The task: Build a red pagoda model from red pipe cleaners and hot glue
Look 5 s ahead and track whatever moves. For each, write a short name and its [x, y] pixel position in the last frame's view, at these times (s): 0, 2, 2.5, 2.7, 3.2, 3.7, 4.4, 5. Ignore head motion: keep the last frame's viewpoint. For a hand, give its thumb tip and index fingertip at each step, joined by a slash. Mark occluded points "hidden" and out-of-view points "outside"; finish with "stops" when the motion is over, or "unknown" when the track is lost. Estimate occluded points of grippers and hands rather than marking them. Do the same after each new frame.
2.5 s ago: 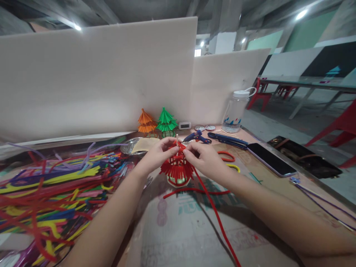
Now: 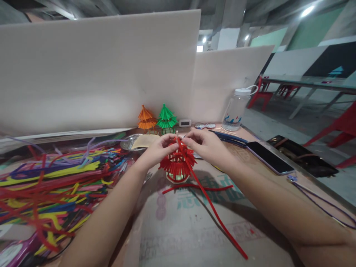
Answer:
long red pipe cleaner: [212, 205] [213, 205] [213, 205] [213, 205] [212, 201] [210, 197] stops
left hand: [182, 145]/[180, 141] [170, 155]/[172, 136] [176, 163]/[180, 143] [179, 162]/[181, 141] [181, 155]/[181, 141] stops

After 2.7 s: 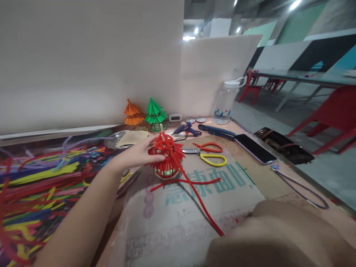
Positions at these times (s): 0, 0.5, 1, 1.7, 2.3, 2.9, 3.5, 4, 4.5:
long red pipe cleaner: [198, 197] [199, 196] [197, 193] [196, 194] [197, 193] [197, 193] [203, 197] [201, 195] [198, 186]
left hand: [167, 158]/[169, 136] [169, 151]/[169, 136] [168, 149]/[167, 136] [168, 150]/[168, 135] [168, 150]/[168, 135] [168, 149]/[171, 139] [163, 150]/[167, 138] [165, 132]/[168, 128] [167, 132]/[169, 130]

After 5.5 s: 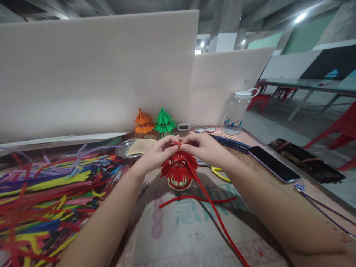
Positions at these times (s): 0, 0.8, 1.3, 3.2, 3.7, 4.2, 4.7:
red pipe cleaner pagoda: [179, 168] [179, 166] [179, 165] [180, 163] [177, 160] [178, 160] [179, 163]
long red pipe cleaner: [214, 208] [215, 209] [216, 214] [201, 249] stops
red and yellow handled scissors: [218, 171] [218, 171] [218, 171] [238, 152] [240, 165] [229, 171] [226, 173]
left hand: [182, 147]/[179, 148] [180, 156]/[181, 140] [181, 164]/[182, 141] [178, 178]/[174, 169] [176, 176]/[174, 164] [176, 176]/[173, 165] [177, 177]/[174, 168]
right hand: [179, 147]/[181, 152] [187, 148]/[193, 155] [187, 161]/[199, 167] [228, 155]/[222, 144] [226, 174]/[217, 164] [222, 183]/[212, 173] [218, 185]/[209, 174]

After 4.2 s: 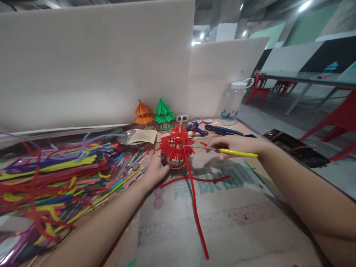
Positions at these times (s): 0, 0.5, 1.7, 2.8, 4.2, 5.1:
long red pipe cleaner: [194, 202] [194, 202] [194, 202] [194, 202] [189, 162] [222, 163]
red and yellow handled scissors: [221, 151] [219, 153] [216, 152] [205, 153] [206, 148] [206, 148]
right hand: [215, 161]/[207, 155] [212, 163]/[204, 156] [209, 163]/[205, 156] [202, 155]/[196, 145] [197, 162]/[195, 163] [201, 138]/[209, 148]

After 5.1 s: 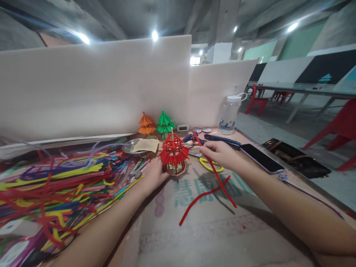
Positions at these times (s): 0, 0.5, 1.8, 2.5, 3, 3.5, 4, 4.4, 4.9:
long red pipe cleaner: [215, 171] [198, 174] [158, 135] [162, 144] hidden hidden hidden hidden hidden
blue hot glue gun: [192, 138] [192, 138] [198, 130] [210, 135] [203, 146] stops
left hand: [174, 169]/[173, 159] [171, 151]/[173, 156] [167, 150]/[168, 131] [174, 152]/[171, 135] stops
right hand: [199, 148]/[206, 157] [181, 150]/[191, 159] [198, 137]/[198, 135] [198, 142]/[199, 143] [192, 151]/[198, 151] stops

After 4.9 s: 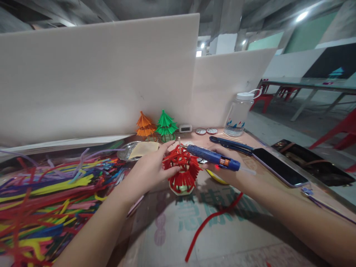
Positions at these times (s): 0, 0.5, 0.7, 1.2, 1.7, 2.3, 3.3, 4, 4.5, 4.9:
red pipe cleaner pagoda: [181, 169] [181, 169] [181, 169] [176, 166] [175, 166] [175, 166] [175, 167] [177, 171] [178, 176] [178, 176]
long red pipe cleaner: hidden hidden hidden [163, 152] [163, 155] [163, 155] [163, 155] [162, 154] [119, 186] [122, 178]
blue hot glue gun: [212, 156] [212, 157] [212, 157] hidden [207, 163] [203, 165] [204, 165] [211, 148] [197, 142] [200, 144]
left hand: [180, 166]/[175, 142] [179, 166]/[175, 141] [179, 166]/[174, 141] [173, 162]/[170, 138] [173, 162]/[169, 138] [173, 163]/[170, 139] [173, 162]/[171, 139] [174, 168]/[173, 143] [139, 134]/[146, 143] [133, 143]/[141, 149]
right hand: [199, 163]/[204, 159] [200, 163]/[204, 159] [200, 161]/[206, 160] [208, 162]/[206, 156] [205, 169]/[210, 166] [203, 169]/[208, 159] [201, 170]/[211, 162] [209, 146]/[210, 151] [193, 142]/[198, 142] unknown

